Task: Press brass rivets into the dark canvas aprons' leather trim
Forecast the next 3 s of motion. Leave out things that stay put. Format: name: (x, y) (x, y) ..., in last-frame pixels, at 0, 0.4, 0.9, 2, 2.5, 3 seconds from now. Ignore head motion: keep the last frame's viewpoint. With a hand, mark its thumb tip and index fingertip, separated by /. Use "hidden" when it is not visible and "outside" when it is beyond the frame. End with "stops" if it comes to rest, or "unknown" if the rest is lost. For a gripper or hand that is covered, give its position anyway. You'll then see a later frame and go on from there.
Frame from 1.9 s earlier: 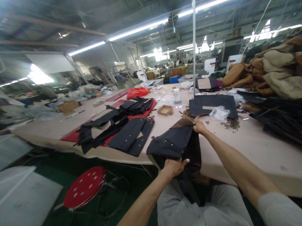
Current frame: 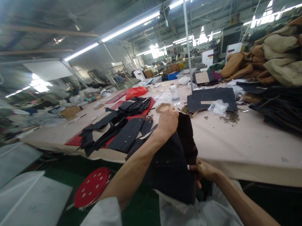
dark canvas apron with brown leather trim: (171, 158) (182, 155) (180, 155) (178, 155) (178, 155) (176, 156)
left hand: (174, 118)/(176, 118) (181, 128)/(182, 129) (188, 138)/(190, 138) (184, 134)/(186, 136) (187, 139)/(187, 138) (191, 139)/(186, 136)
right hand: (189, 168)/(186, 172) (201, 163)/(203, 167) (200, 141)/(194, 139) (197, 140)/(196, 139) stops

